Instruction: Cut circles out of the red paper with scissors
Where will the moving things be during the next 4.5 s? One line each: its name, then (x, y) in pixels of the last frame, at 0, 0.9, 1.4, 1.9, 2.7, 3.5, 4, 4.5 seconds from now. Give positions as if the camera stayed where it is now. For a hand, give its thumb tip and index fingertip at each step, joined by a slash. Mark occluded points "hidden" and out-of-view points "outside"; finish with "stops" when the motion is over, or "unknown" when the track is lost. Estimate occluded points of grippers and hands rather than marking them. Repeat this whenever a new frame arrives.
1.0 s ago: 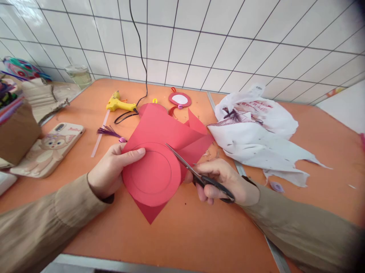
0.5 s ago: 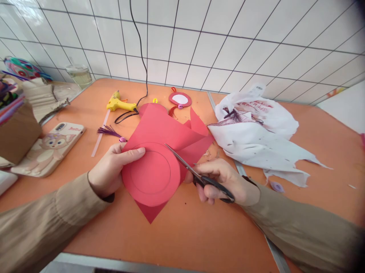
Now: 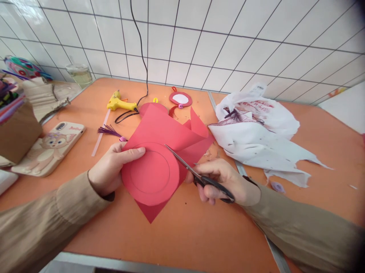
left hand: (148, 150)/(151, 151) (149, 152)/(153, 155) (149, 152)/(154, 153) (150, 153)/(154, 154) (150, 151)/(154, 155) (150, 151)/(153, 154) (150, 152)/(153, 155) (153, 155)/(154, 161)

